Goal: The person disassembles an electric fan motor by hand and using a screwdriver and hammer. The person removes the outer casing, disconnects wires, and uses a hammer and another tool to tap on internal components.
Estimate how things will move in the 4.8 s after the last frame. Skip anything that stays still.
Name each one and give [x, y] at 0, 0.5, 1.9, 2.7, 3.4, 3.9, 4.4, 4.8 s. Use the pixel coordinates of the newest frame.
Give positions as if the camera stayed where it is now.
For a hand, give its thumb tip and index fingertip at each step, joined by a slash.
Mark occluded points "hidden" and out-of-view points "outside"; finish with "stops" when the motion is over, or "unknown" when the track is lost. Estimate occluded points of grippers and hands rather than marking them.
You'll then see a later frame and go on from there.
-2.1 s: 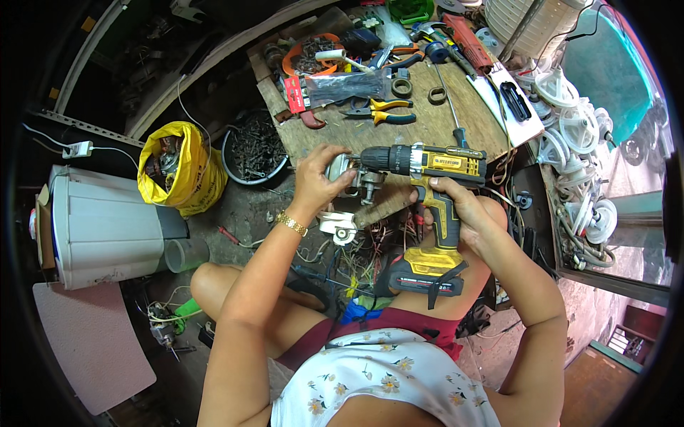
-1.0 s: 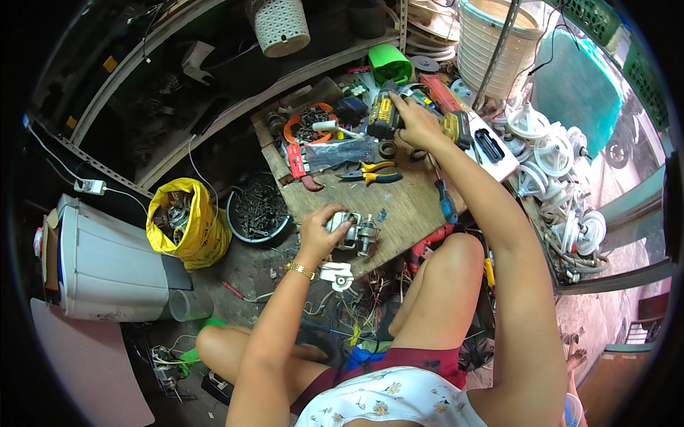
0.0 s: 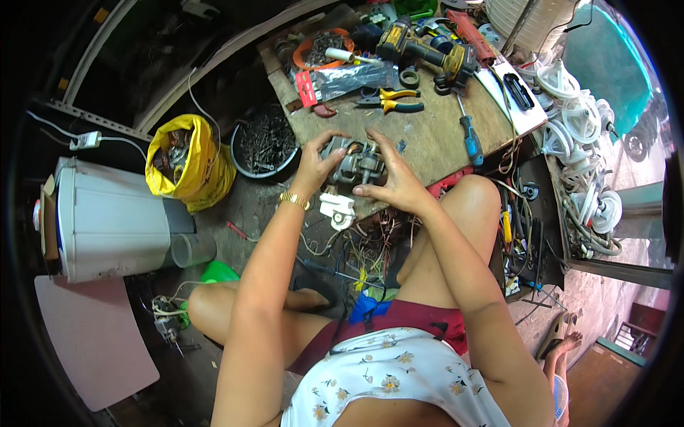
metal fan motor with white plastic bracket: [355, 163] [360, 160] [360, 160] [360, 160] [349, 157] [348, 153] [355, 145] [362, 139]
left hand: [346, 152]/[347, 139] [233, 208]/[222, 209] [302, 233]/[299, 228] [378, 168]/[352, 125] [355, 166]/[340, 130] [354, 165]/[339, 127] [363, 155]/[341, 120] [368, 151]/[341, 118]
right hand: [358, 185]/[374, 128] [386, 149]/[408, 115] [369, 203]/[374, 168] [394, 220]/[390, 211] [382, 156]/[362, 144] [376, 147]/[352, 137] [381, 128]/[351, 117] [392, 120]/[368, 105]

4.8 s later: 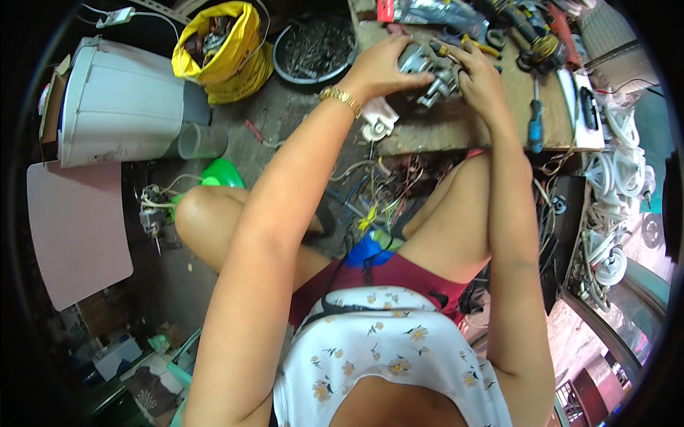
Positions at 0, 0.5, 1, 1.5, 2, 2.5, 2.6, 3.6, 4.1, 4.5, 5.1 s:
metal fan motor with white plastic bracket: [430, 73] [409, 110] [423, 137] [415, 151] [418, 153] [413, 158] [411, 145] [424, 126] [442, 119] [412, 82] [411, 87]
screwdriver with worn yellow and black handle: hidden [506, 39] [511, 76] [451, 99] [409, 55] [377, 126] [367, 111] [407, 74] [422, 75] [372, 40] [367, 43]
left hand: [433, 86]/[412, 44] [408, 118]/[390, 83] [421, 144]/[410, 99] [408, 168]/[397, 120] [412, 102]/[409, 50] [370, 166]/[376, 121] [371, 144]/[366, 109] [423, 98]/[402, 88] [436, 116]/[419, 91] [403, 85]/[388, 53] [388, 86]/[379, 57]
right hand: [466, 68]/[447, 43] [496, 43]/[483, 41] [518, 65]/[507, 61] [449, 103]/[448, 93] [406, 74]/[412, 57] [503, 197]/[499, 197] [479, 227]/[477, 226] [435, 142]/[440, 103] [403, 249]/[416, 241] [567, 197]/[561, 191] [418, 277]/[420, 265]

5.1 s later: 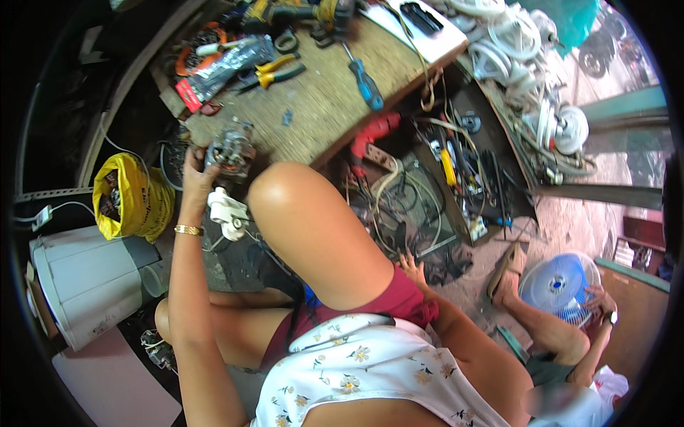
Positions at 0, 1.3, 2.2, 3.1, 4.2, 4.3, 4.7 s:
metal fan motor with white plastic bracket: [230, 153] [224, 157] [225, 155] [223, 157] [220, 156] [214, 166] [225, 178]
screwdriver with worn yellow and black handle: [187, 142] [200, 136] [197, 136] [194, 141] [200, 149] [192, 163] [211, 178]
left hand: [218, 163]/[208, 140] [233, 158]/[215, 135] [227, 160]/[210, 135] [221, 162]/[210, 138] [233, 179]/[216, 145] [232, 191]/[213, 155] [244, 213]/[223, 166]
right hand: [396, 271]/[391, 259] [442, 248]/[444, 238] [420, 264]/[422, 254] [412, 211]/[415, 185] outside outside outside

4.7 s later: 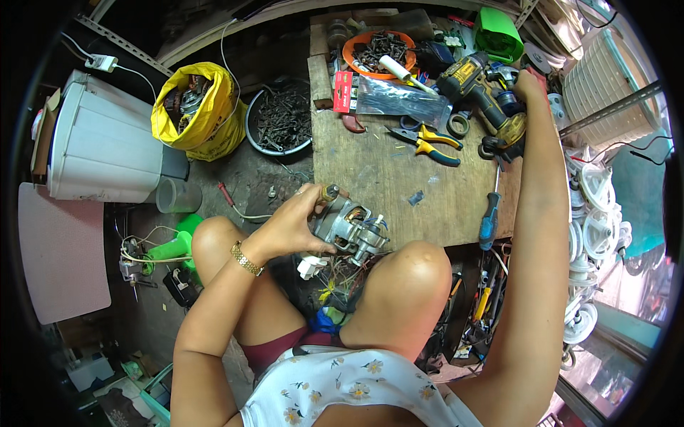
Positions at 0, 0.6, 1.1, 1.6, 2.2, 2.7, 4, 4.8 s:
metal fan motor with white plastic bracket: [351, 228] [334, 254] [334, 265] [341, 262] stops
screwdriver with worn yellow and black handle: [325, 197] [323, 205] [326, 194] [302, 178] [311, 176] [341, 196] [355, 207] [342, 182]
claw hammer: hidden [552, 44] [549, 76] [497, 171] [479, 189] [477, 192] [456, 109] [503, 142]
left hand: [334, 255]/[343, 196] [313, 273]/[330, 218] [320, 236]/[328, 199] [311, 192]/[331, 187] [314, 192]/[340, 182] [342, 212]/[367, 200] [356, 220]/[372, 211] [341, 200]/[366, 181]
right hand: [513, 87]/[521, 83] [545, 46]/[563, 47] [534, 57]/[536, 51] [493, 159]/[502, 122] [466, 182]/[474, 142] [463, 187]/[472, 144] [406, 213]/[399, 149] [490, 121]/[483, 123]

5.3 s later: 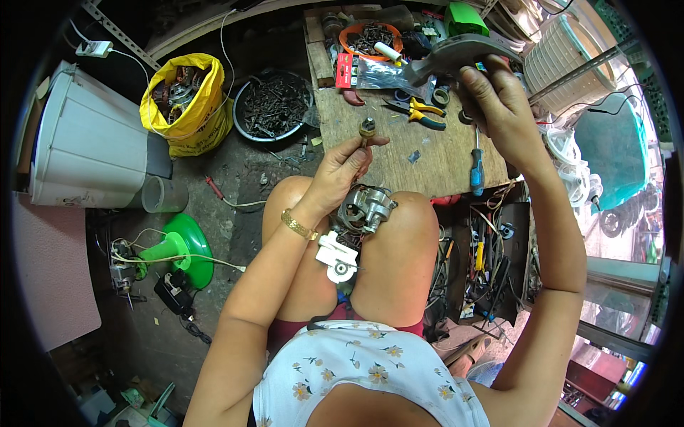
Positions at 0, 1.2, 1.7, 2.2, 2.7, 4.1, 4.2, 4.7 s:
screwdriver with worn yellow and black handle: [366, 139] [361, 128] [361, 125] [364, 129] [356, 126] [359, 142] [368, 142] [334, 106]
claw hammer: [476, 77] [471, 57] [423, 54] [377, 68] [439, 26] [382, 21] [394, 24] [501, 65]
left hand: [369, 150]/[383, 142] [365, 142]/[378, 130] [367, 142]/[380, 133] [370, 146]/[383, 136] [362, 140]/[374, 126] [371, 155]/[383, 149] [371, 155]/[384, 149] [342, 122]/[354, 113]
right hand: [458, 71]/[450, 75] [455, 43]/[450, 52] [405, 59]/[404, 56] [387, 42]/[391, 40] [438, 17]/[438, 24] outside outside [494, 30]/[473, 38]

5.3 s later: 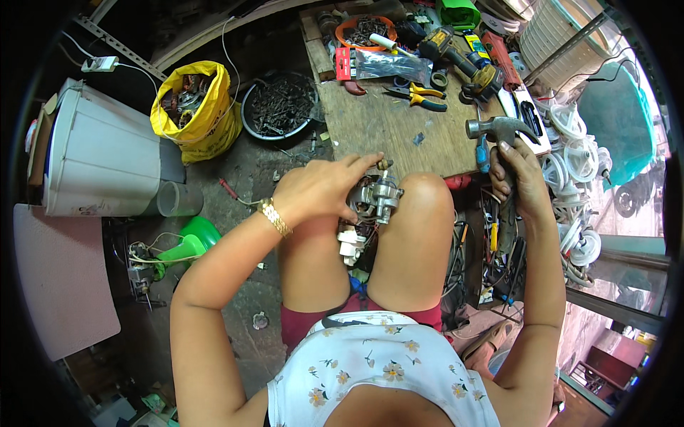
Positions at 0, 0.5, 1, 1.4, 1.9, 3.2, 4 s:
metal fan motor with white plastic bracket: [373, 196] [368, 193] [366, 193] [369, 192] [357, 203] [359, 217] [283, 209]
screwdriver with worn yellow and black handle: [382, 165] [365, 168] [392, 170] [397, 170] [392, 174] [325, 229] [256, 218]
claw hammer: [507, 158] [476, 157] [488, 183] [489, 192] [492, 194] [378, 186] [304, 178]
left hand: [349, 217]/[376, 152] [358, 227]/[354, 158] [356, 209]/[397, 166] [362, 207]/[403, 168] [357, 214]/[398, 168] [326, 220]/[330, 216] [264, 204]/[267, 215]
right hand: [503, 142]/[502, 156] [470, 144]/[468, 150] [485, 167]/[480, 172] [484, 178]/[480, 185] [487, 178]/[480, 180] [369, 202]/[369, 181] [288, 191]/[297, 178]

